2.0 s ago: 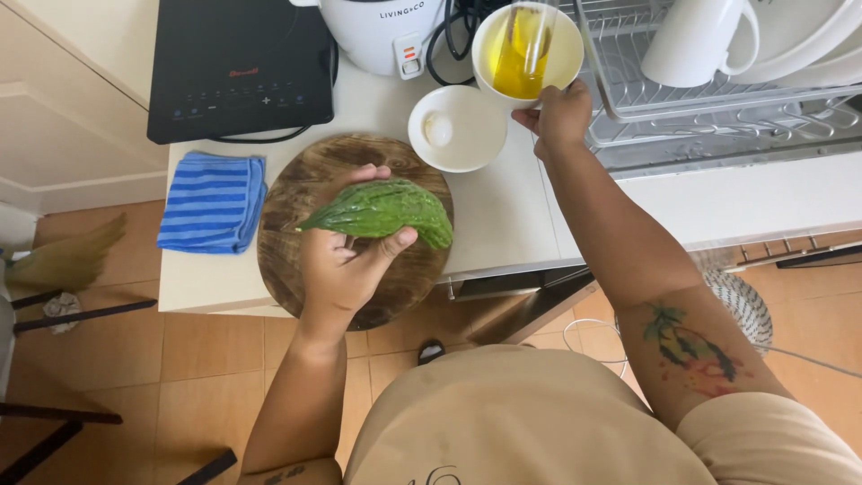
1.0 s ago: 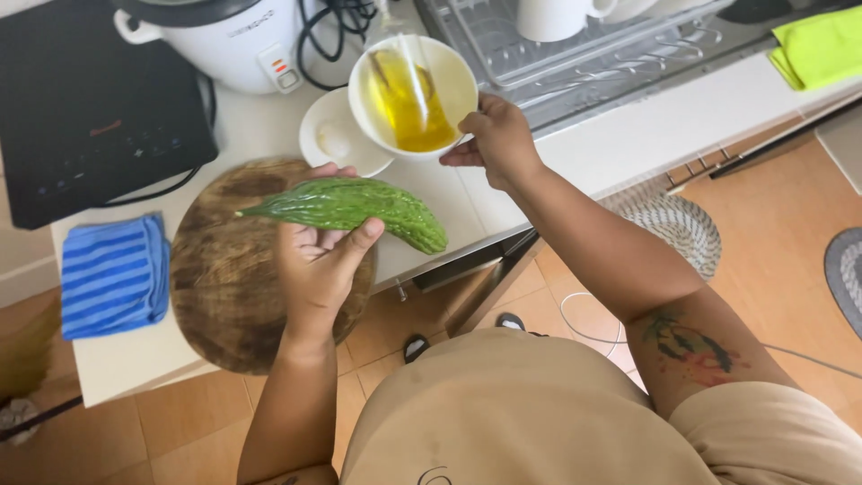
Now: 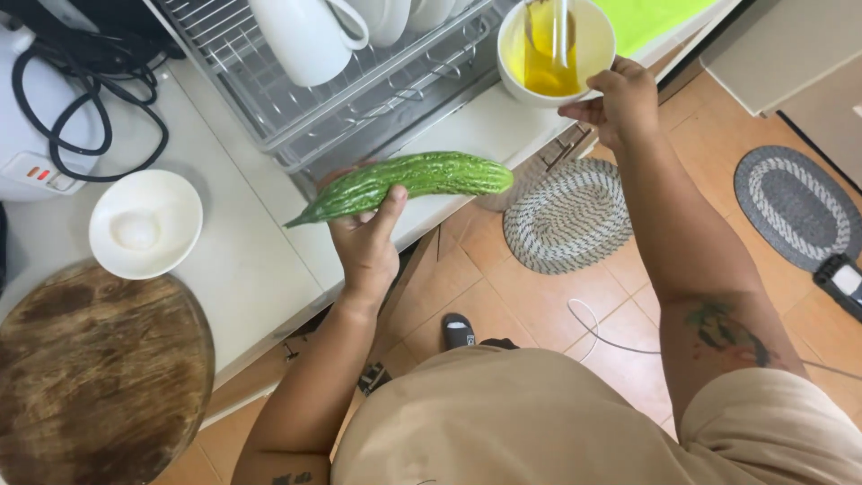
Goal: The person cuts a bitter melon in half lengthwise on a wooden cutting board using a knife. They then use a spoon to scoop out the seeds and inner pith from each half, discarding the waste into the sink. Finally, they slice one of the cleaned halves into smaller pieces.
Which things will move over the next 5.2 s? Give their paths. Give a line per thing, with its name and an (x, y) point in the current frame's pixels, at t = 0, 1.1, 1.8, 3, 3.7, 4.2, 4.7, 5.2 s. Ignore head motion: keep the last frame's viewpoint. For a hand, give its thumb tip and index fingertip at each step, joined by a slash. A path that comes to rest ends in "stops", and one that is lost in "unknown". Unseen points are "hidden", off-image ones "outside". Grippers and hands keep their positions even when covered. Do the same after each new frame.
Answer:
green bitter melon: (404, 176) (413, 189) (407, 190) (324, 229) (539, 142) (576, 118) (362, 209) (124, 337)
white bowl with yellow oil: (555, 50) (527, 1) (530, 1) (534, 10) stops
white bowl with salt: (146, 224) (146, 224) (146, 224) (176, 222) (456, 173) (499, 101) stops
round wooden cutting board: (97, 380) (97, 380) (97, 380) (97, 380) (97, 380) (97, 380) (97, 380) (112, 370)
left hand: (399, 193)/(360, 166) (394, 200)/(369, 181) (375, 204)/(358, 193) (204, 250)/(206, 245) (446, 209)/(457, 200) (505, 131)/(510, 131) (266, 263)/(230, 240) (41, 441)/outside
right hand: (596, 75)/(591, 60) (560, 9)/outside (556, 12)/(592, 4) (361, 276)/(358, 219) (545, 205)/(556, 145) (585, 189)/(595, 132) (409, 252)/(395, 188) (176, 363)/(144, 301)

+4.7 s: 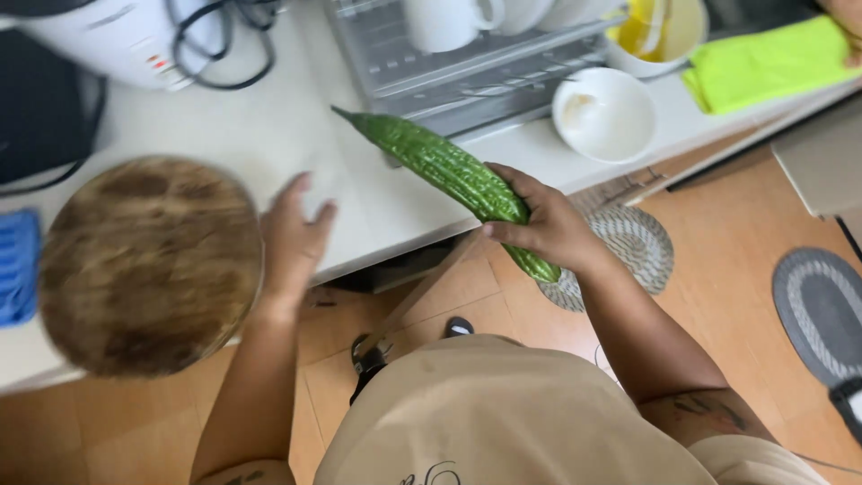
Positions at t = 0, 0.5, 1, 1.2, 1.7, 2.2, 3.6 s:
green bitter melon: (455, 175) (192, 232) (244, 184) (272, 166) (289, 170) stops
round wooden cutting board: (149, 265) (163, 261) (276, 195) (292, 188) stops
left hand: (340, 203)/(312, 172) (86, 305)/(40, 295) (217, 273)/(180, 237) (229, 261)/(198, 226) (390, 251)/(377, 250) (478, 163)/(473, 145) outside
right hand: (486, 229)/(488, 166) (233, 269)/(220, 203) (275, 225)/(264, 154) (306, 206)/(304, 136) (411, 189)/(412, 163) (579, 19)/outside outside

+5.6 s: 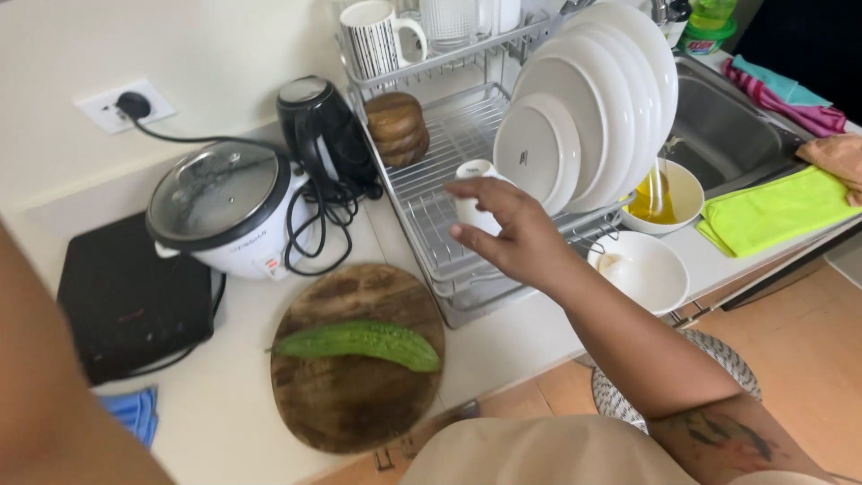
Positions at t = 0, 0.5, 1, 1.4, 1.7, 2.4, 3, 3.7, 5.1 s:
green bitter melon: (360, 338) (360, 338) (360, 338) (353, 348) (348, 372) (283, 315) (379, 347) (334, 301) (356, 376)
steel chef's knife: hidden (454, 340) (501, 304) (387, 334) (375, 311) (370, 289) (405, 298) (384, 273) (413, 341)
right hand: (453, 233)/(447, 197) (504, 379)/(498, 266) (561, 393)/(570, 388) (419, 384)/(433, 370) (401, 383)/(422, 369) (358, 398)/(379, 369) (423, 361)/(429, 353) (410, 321)/(418, 302) (437, 392)/(445, 364)

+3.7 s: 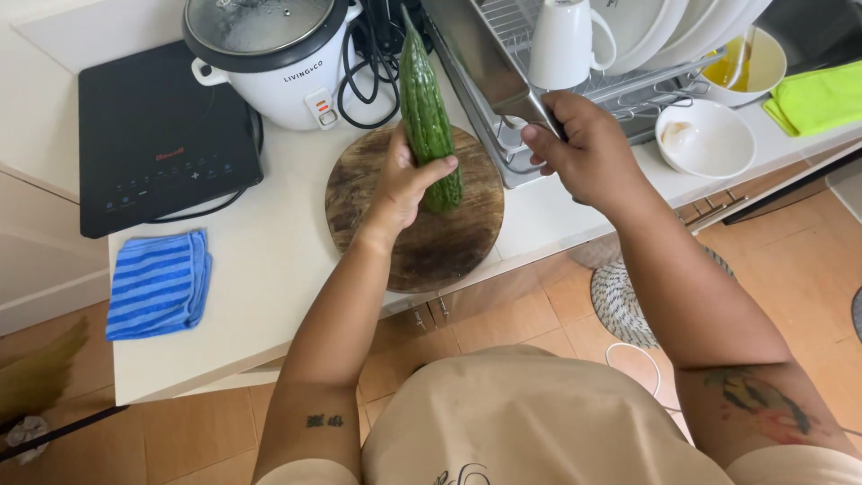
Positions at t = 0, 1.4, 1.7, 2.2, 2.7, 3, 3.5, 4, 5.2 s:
green bitter melon: (427, 121) (428, 215) (426, 221) (431, 199) (432, 195) (443, 202) (388, 190) stops
steel chef's knife: (501, 78) (497, 176) (508, 176) (501, 175) (474, 158) (487, 151) (503, 190) (504, 194) (442, 205)
left hand: (455, 163)/(437, 116) (476, 248)/(468, 205) (476, 274)/(460, 238) (477, 227)/(454, 200) (434, 204)/(408, 165) (456, 217)/(428, 168) (414, 211)/(400, 173) (416, 203)/(399, 179) (419, 195)/(406, 181)
right hand: (526, 130)/(528, 117) (519, 225)/(526, 202) (528, 220)/(535, 203) (522, 218)/(530, 200) (491, 186)/(497, 169) (498, 181)/(503, 165) (517, 214)/(515, 209) (517, 219)/(511, 217) (450, 216)/(452, 220)

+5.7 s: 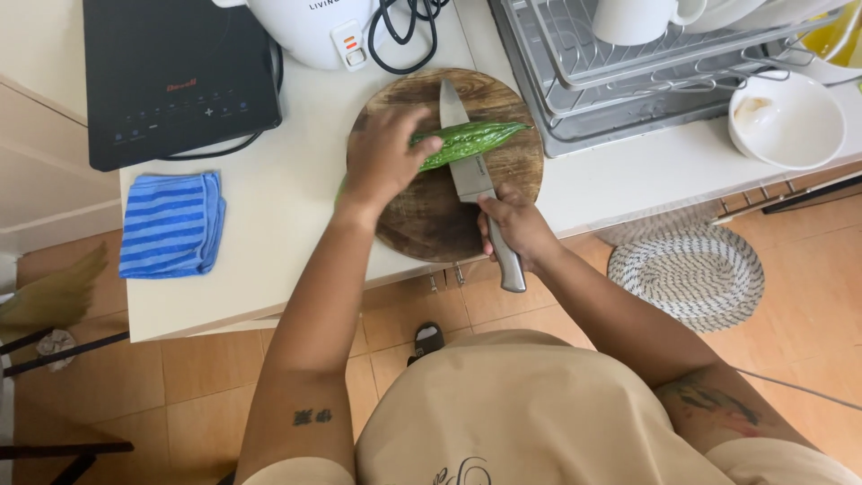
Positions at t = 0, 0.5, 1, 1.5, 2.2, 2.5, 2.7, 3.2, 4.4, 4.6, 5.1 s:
green bitter melon: (428, 151) (465, 152) (461, 147) (461, 151) (462, 149) (460, 148) (458, 148) (462, 146) (461, 131) (437, 126) (391, 99)
steel chef's knife: (474, 182) (487, 172) (468, 193) (463, 206) (443, 211) (445, 224) (433, 220) (443, 236) (423, 258) (486, 242) (471, 185)
left hand: (440, 147)/(427, 124) (443, 168)/(416, 153) (437, 164)/(412, 156) (429, 157)/(416, 163) (428, 159)/(418, 165) (427, 158)/(418, 163) (423, 156)/(416, 157) (422, 157)/(416, 156) (443, 159)/(421, 134) (429, 160)/(404, 127) (375, 129)/(403, 109)
right hand: (481, 194)/(481, 199) (491, 182)/(490, 186) (475, 208)/(472, 209) (470, 223)/(471, 224) (452, 232)/(455, 230) (447, 244)/(452, 241) (438, 243)/(448, 238) (446, 255)/(454, 246) (438, 277)/(444, 264) (505, 260)/(500, 249) (499, 205)/(469, 185)

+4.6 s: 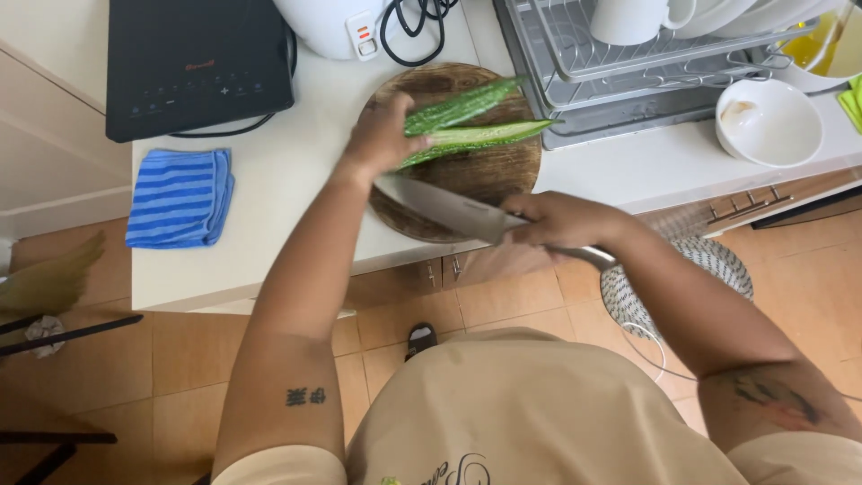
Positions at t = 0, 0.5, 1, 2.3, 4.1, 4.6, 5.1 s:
green bitter melon: (442, 113) (401, 80) (435, 86) outside outside outside outside
steel chef's knife: (485, 222) (472, 171) (491, 176) stops
left hand: (433, 145)/(411, 114) (385, 105)/(411, 92) (453, 141)/(440, 109) (820, 47)/(803, 1) outside outside outside
right hand: (502, 239)/(498, 231) (498, 191)/(470, 172) (473, 194)/(483, 149) unknown

